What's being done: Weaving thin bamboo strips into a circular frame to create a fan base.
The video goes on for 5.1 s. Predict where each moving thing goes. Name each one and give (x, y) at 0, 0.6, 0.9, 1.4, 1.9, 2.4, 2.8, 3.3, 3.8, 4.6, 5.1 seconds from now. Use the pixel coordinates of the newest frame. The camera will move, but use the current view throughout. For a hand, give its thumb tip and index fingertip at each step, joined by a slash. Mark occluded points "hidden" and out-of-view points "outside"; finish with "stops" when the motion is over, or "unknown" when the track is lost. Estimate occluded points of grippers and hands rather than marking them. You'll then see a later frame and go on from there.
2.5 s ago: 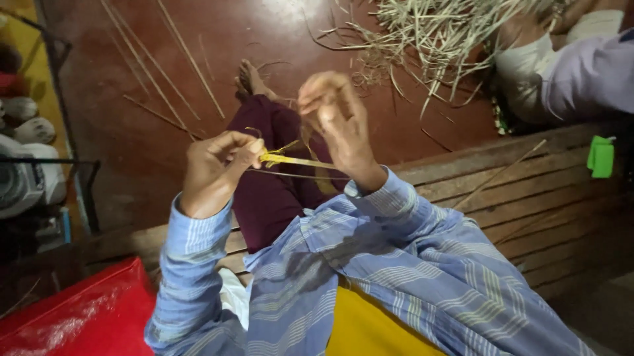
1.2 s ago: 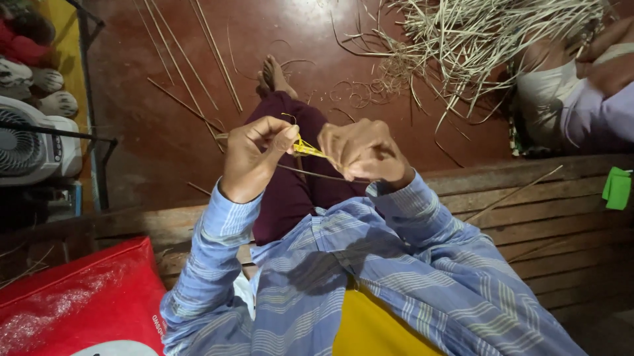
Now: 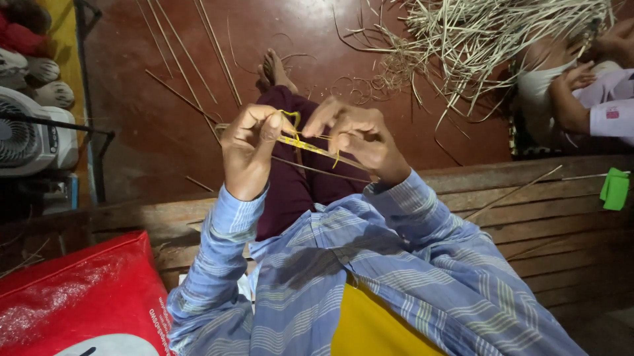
thin bamboo hoop: (297, 154) (294, 147) (291, 144) (291, 146) (293, 146) (295, 144) (292, 154) (282, 149) (286, 149) (298, 143) (305, 145)
yellow string: (299, 142) (294, 140) (287, 132) (291, 139) (287, 142) (289, 140) (292, 152) (294, 153) (290, 157) (302, 153) (306, 151)
left hand: (277, 115)/(284, 120) (261, 140)/(266, 143) (226, 133)/(231, 129) (296, 149)/(297, 141) (279, 143)/(292, 149) (289, 141)/(294, 149) (288, 145)/(292, 149) (297, 155)/(294, 143) (279, 136)/(283, 137) (298, 145)/(301, 143) (307, 138)/(310, 140)
right hand: (337, 137)/(335, 155) (331, 100)/(332, 118) (315, 113)/(316, 129) (310, 122)/(314, 141) (318, 124)/(318, 134) (303, 144)/(284, 134) (299, 151)/(293, 158) (297, 151)/(303, 152) (313, 151)/(310, 144) (309, 175)/(307, 158) (306, 153)/(305, 152)

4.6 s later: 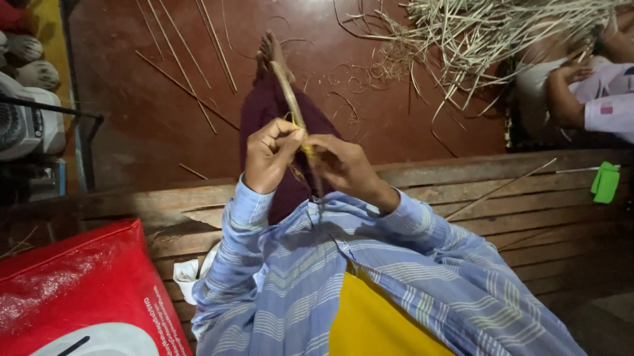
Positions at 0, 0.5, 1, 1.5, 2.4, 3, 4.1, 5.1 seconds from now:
thin bamboo hoop: (297, 131) (306, 133) (308, 130) (309, 134) (309, 133) (308, 135) (319, 126) (315, 137)
yellow string: (301, 141) (307, 140) (317, 123) (309, 138) (314, 140) (314, 145) (342, 136) (327, 144)
left hand: (297, 132)/(300, 131) (307, 126)/(311, 128) (316, 134)/(316, 132) (305, 138)/(304, 136) (304, 136)/(303, 138) (286, 134)/(285, 135) (311, 139)/(314, 150) (319, 147)/(316, 140)
right hand: (308, 165)/(307, 147) (307, 141)/(306, 141) (337, 116)/(328, 98) (312, 142)/(310, 145) (342, 130)/(336, 138) (379, 114)/(378, 120) (362, 132)/(363, 138) (336, 137)/(329, 136)

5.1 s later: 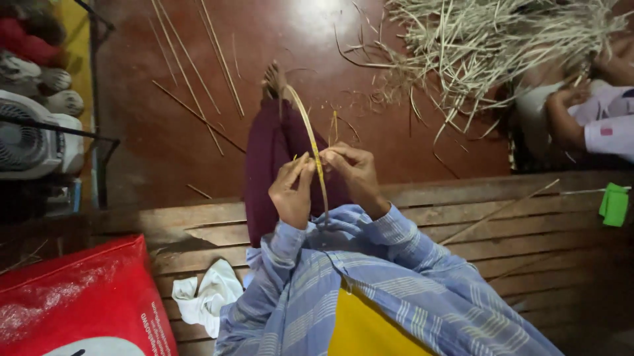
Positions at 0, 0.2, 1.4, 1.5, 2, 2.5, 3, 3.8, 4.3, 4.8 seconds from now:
thin bamboo hoop: (307, 153) (309, 155) (313, 155) (315, 154) (317, 153) (314, 154) (313, 152) (315, 148) (321, 148) (314, 155)
yellow string: (318, 160) (317, 163) (315, 155) (318, 151) (324, 158) (324, 163) (321, 159) (326, 160) (333, 164) (320, 166)
left hand: (311, 163)/(307, 156) (309, 159)/(307, 156) (312, 149)/(310, 154) (314, 149)/(311, 154) (316, 157)/(322, 164) (319, 156)/(322, 168) (318, 153)/(319, 168) (286, 152)/(289, 163) (295, 155)/(300, 168) (287, 141)/(293, 154)
right hand: (327, 153)/(321, 153) (325, 154)/(319, 156) (319, 159)/(317, 161) (320, 159)/(319, 162) (321, 153)/(320, 155) (322, 150)/(323, 155) (320, 160)/(321, 153) (347, 158)/(348, 165) (358, 151)/(356, 157) (351, 160)/(351, 165)

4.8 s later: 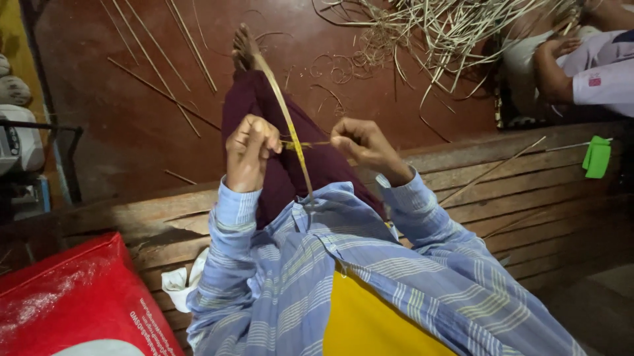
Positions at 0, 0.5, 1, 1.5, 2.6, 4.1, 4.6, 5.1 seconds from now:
yellow string: (298, 145) (299, 144) (303, 145) (307, 143) (306, 141) (281, 137) (309, 143) (329, 124)
left hand: (258, 120)/(267, 135) (270, 140)/(239, 113) (302, 150)/(305, 155) (252, 142)/(259, 153) (305, 154)/(302, 139) (308, 139)/(306, 139) (316, 143)/(310, 132) (320, 138)/(317, 134)
right hand: (332, 135)/(333, 141) (327, 138)/(321, 122) (304, 149)/(306, 154) (324, 142)/(327, 148) (331, 141)/(328, 121) (302, 161)/(305, 159) (320, 130)/(319, 131) (365, 106)/(368, 108)

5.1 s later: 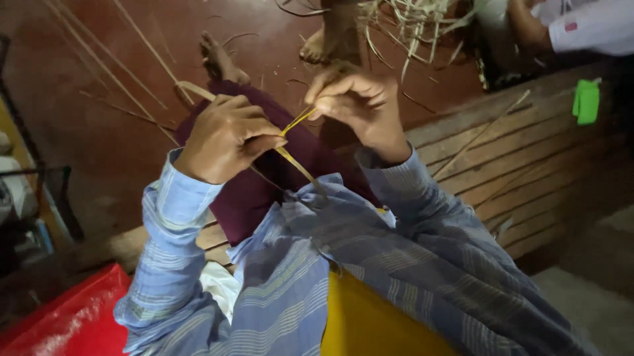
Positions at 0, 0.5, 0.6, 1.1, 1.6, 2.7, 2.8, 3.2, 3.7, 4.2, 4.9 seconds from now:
thin bamboo hoop: (250, 143) (257, 135) (259, 133) (255, 135) (254, 134) (262, 137) (256, 134) (266, 92) (214, 69) (223, 90) (209, 77)
yellow string: (292, 126) (315, 92) (316, 87) (307, 80) (294, 81) (315, 99) (304, 99) (272, 36) (175, 92) (272, 168) (281, 134)
black-handled knife: (502, 229) (502, 229) (502, 229) (500, 231) (481, 116) (349, 69) (369, 62) (415, 159) (413, 138) stops
left hand: (286, 141)/(283, 138) (318, 100)/(314, 94) (316, 96)/(313, 89) (312, 81)/(299, 85) (299, 55)/(288, 69) (322, 71)/(317, 52) (311, 61)/(289, 10) (260, 41)/(261, 49) (183, 100)/(188, 88) (112, 134)/(141, 103) (107, 107)/(114, 88)
right hand: (317, 103)/(321, 105) (470, 151)/(474, 152) (493, 178)/(495, 186) (510, 183)/(509, 178) (484, 159)/(488, 135) (373, 102)/(369, 71) (386, 96)/(385, 69) (412, 175)/(421, 163) (374, 112)/(378, 94) (297, 38)/(284, 24) (299, 39)/(295, 8)

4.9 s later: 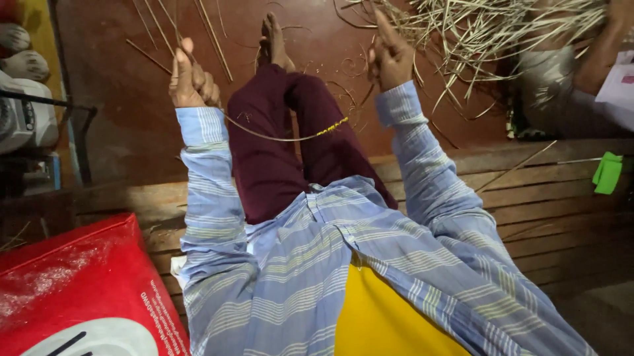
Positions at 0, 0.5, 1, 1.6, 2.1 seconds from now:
thin bamboo hoop: (282, 54) (285, 61) (304, 71) (343, 106) (305, 127)
yellow string: (332, 127) (328, 138) (324, 160) (335, 178) (312, 187)
left hand: (178, 59)/(189, 42) (188, 57)/(202, 45) (214, 65)/(211, 41) (275, 120)/(276, 103) (105, 256)/(90, 259)
right hand: (373, 41)/(380, 12) (380, 45)/(380, 24) (383, 36)/(382, 17) (411, 103)/(412, 92) (356, 108)/(361, 87)

